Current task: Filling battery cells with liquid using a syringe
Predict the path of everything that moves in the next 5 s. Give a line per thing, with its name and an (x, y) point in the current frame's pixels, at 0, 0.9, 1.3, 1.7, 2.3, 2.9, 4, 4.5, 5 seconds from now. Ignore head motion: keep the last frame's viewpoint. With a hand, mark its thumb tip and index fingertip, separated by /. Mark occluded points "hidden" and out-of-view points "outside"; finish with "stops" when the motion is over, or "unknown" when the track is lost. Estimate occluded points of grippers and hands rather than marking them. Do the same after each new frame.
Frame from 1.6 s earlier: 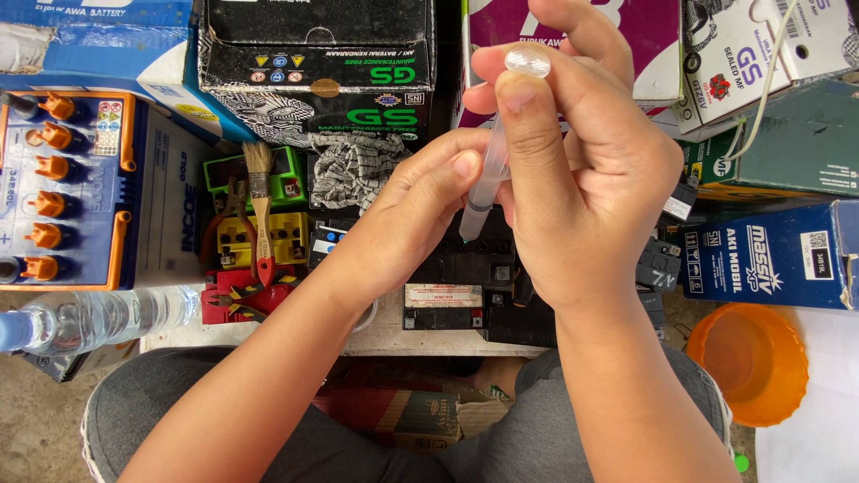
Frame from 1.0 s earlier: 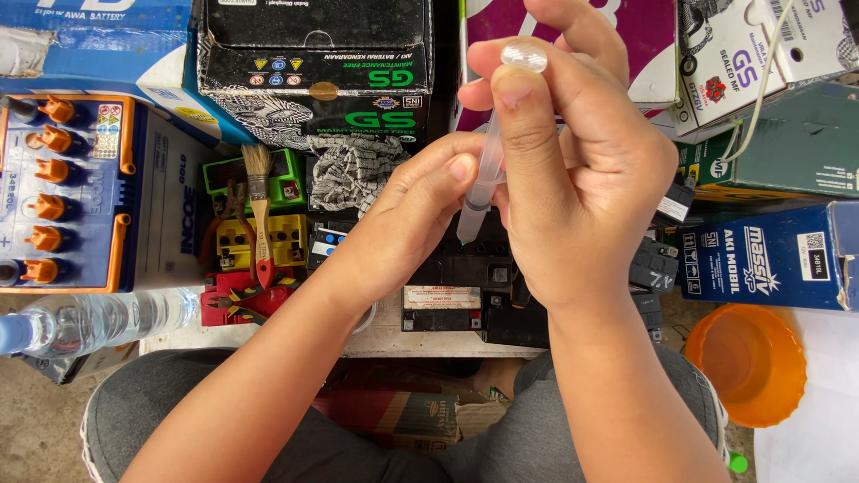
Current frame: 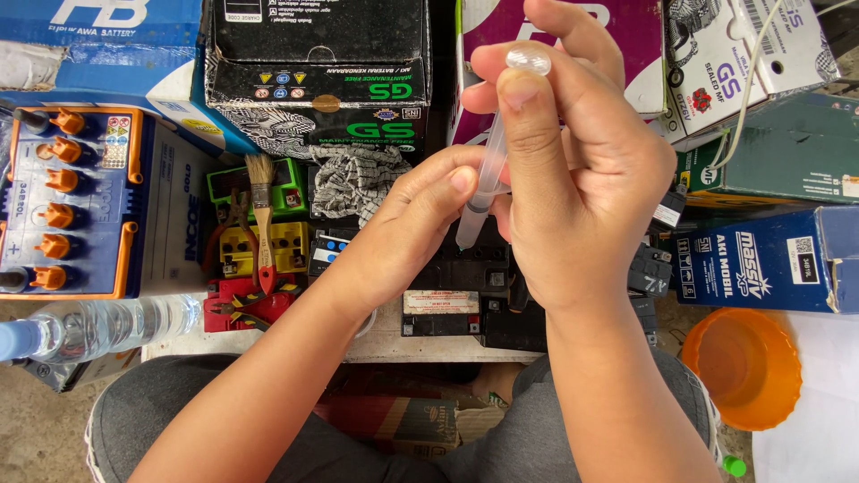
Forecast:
clear plastic syringe: (493, 161) (496, 158) (498, 159) (498, 156) (503, 161) (544, 325) (848, 480) (781, 430) (756, 414)
left hand: (473, 175)/(516, 175) (470, 180)/(521, 185) (472, 178)/(522, 184) (474, 176)/(521, 182) (477, 178)/(523, 166) (589, 342)/(608, 272) (817, 449)/outside (784, 411)/(815, 400) (780, 415)/(799, 405)
right hand: (524, 76)/(477, 76) (534, 67)/(485, 58) (529, 65)/(486, 56) (531, 64)/(484, 57) (552, 83)/(499, 47) outside/(730, 309) outside/(840, 448) (742, 438)/(770, 407) (721, 414)/(747, 393)

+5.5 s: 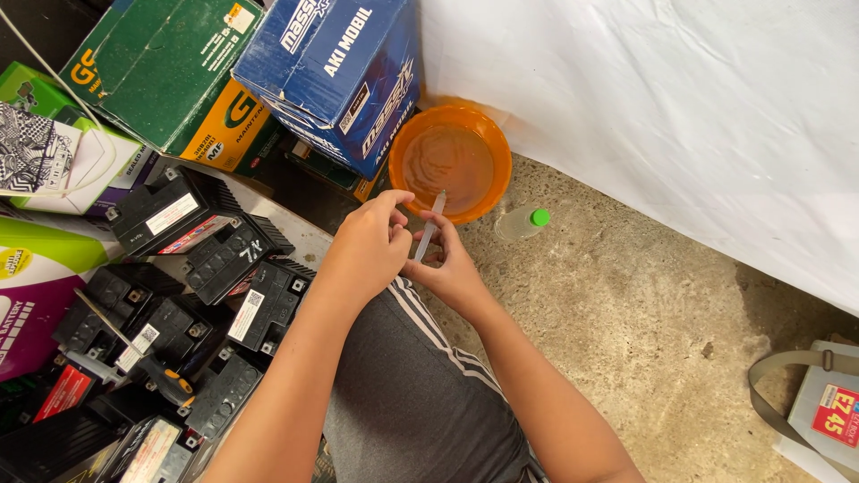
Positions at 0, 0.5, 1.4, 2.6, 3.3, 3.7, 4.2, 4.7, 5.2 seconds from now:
right hand: (395, 266)/(422, 215) (404, 266)/(423, 213) (406, 267)/(420, 222) (411, 256)/(420, 217) (412, 254)/(418, 220) (412, 253)/(416, 221) (412, 253)/(415, 225) (411, 251)/(413, 227) (409, 250)/(409, 229)

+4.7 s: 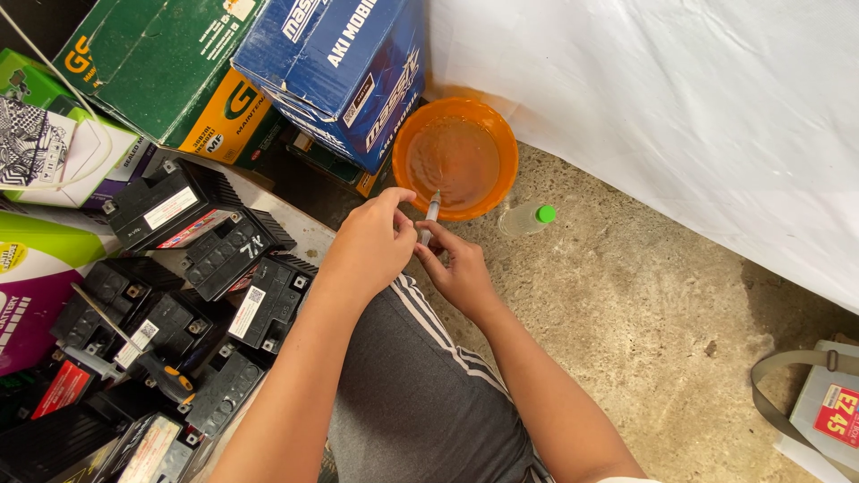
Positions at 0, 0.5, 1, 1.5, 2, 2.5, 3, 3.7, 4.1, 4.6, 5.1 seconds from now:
clear plastic syringe: (431, 217) (429, 217) (427, 216) (425, 215) (399, 220) (209, 295) outside outside outside outside outside
left hand: (405, 227)/(411, 196) (405, 227)/(411, 196) (404, 226)/(410, 197) (405, 226)/(409, 197) (368, 216)/(381, 185) (202, 319)/(188, 277) outside outside outside outside outside
right hand: (414, 247)/(417, 223) (412, 247)/(412, 225) (412, 245)/(410, 225) (413, 244)/(410, 225) (404, 236)/(400, 209) (229, 285)/(212, 248) outside outside outside outside outside

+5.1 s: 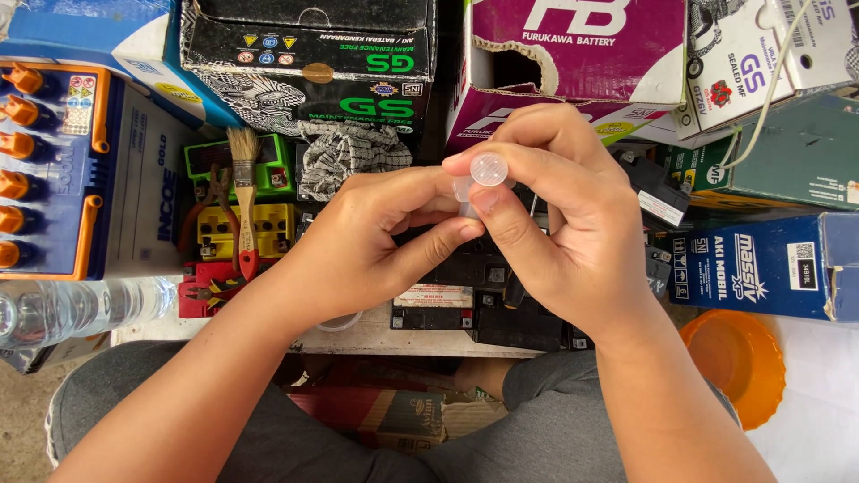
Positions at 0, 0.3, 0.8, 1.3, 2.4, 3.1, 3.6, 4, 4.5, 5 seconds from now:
clear plastic syringe: (471, 196) (470, 192) (470, 188) (471, 184) stops
left hand: (471, 231)/(495, 192) (472, 226)/(487, 199) (471, 220)/(479, 198) (472, 218)/(464, 214) (471, 219)/(478, 211) (447, 155)/(480, 124) (457, 151)/(486, 122) (459, 151)/(501, 130) stops
right hand: (482, 181)/(458, 164) (481, 174)/(450, 158) (484, 151)/(455, 137) (485, 136)/(464, 122) (491, 117)/(465, 108) (482, 124)/(475, 111) (479, 118)/(469, 111) (489, 113)/(471, 97) (490, 101)/(469, 86) (489, 100)/(472, 86)

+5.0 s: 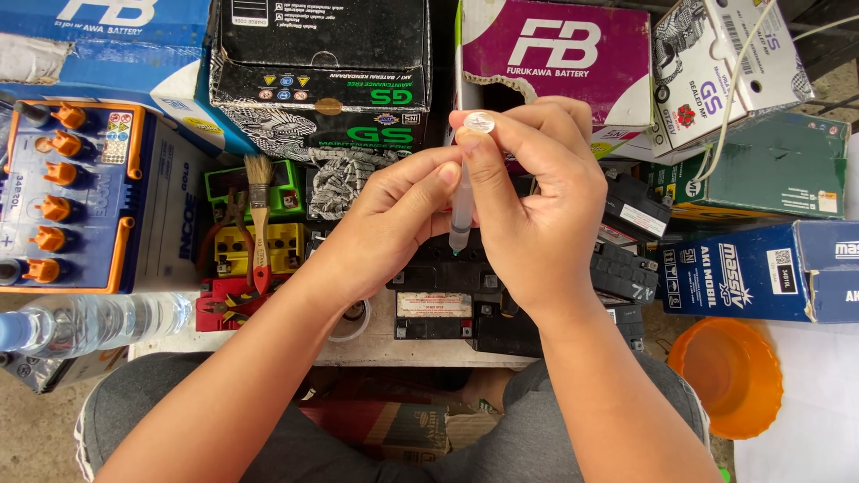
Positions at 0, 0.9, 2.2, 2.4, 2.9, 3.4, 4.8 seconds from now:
clear plastic syringe: (463, 196) (467, 184) (468, 184) (469, 181) (472, 177) stops
left hand: (452, 172)/(486, 151) (453, 171)/(486, 152) (456, 175)/(492, 158) (458, 173)/(495, 158) (457, 174)/(493, 161) (457, 176)/(493, 163) (458, 179)/(492, 178)
right hand: (475, 129)/(461, 117) (480, 113)/(468, 100) (483, 106)/(467, 97) (485, 105)/(466, 93) (488, 99)/(472, 86) (490, 93)/(470, 79) (486, 88)/(470, 64)

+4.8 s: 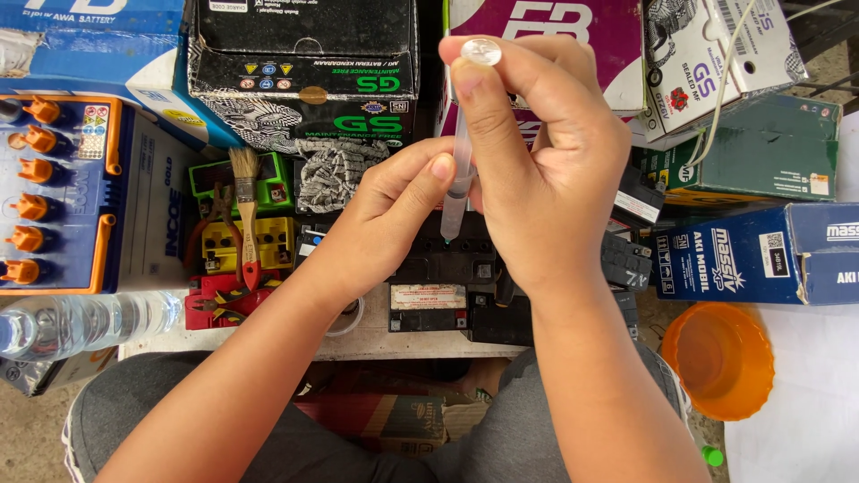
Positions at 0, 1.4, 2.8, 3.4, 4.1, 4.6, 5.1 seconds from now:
clear plastic syringe: (462, 157) outside (723, 392) (713, 387) (726, 391) (731, 389) (737, 389)
left hand: (448, 164)/(483, 164) outside (745, 401)/(724, 383) (742, 398)/(719, 383) (739, 395)/(715, 377) stops
right hand: (474, 65)/(457, 41) outside (690, 393)/(713, 374) (679, 385)/(701, 370) (697, 396)/(725, 380) (706, 395)/(728, 376) (714, 395)/(731, 376)

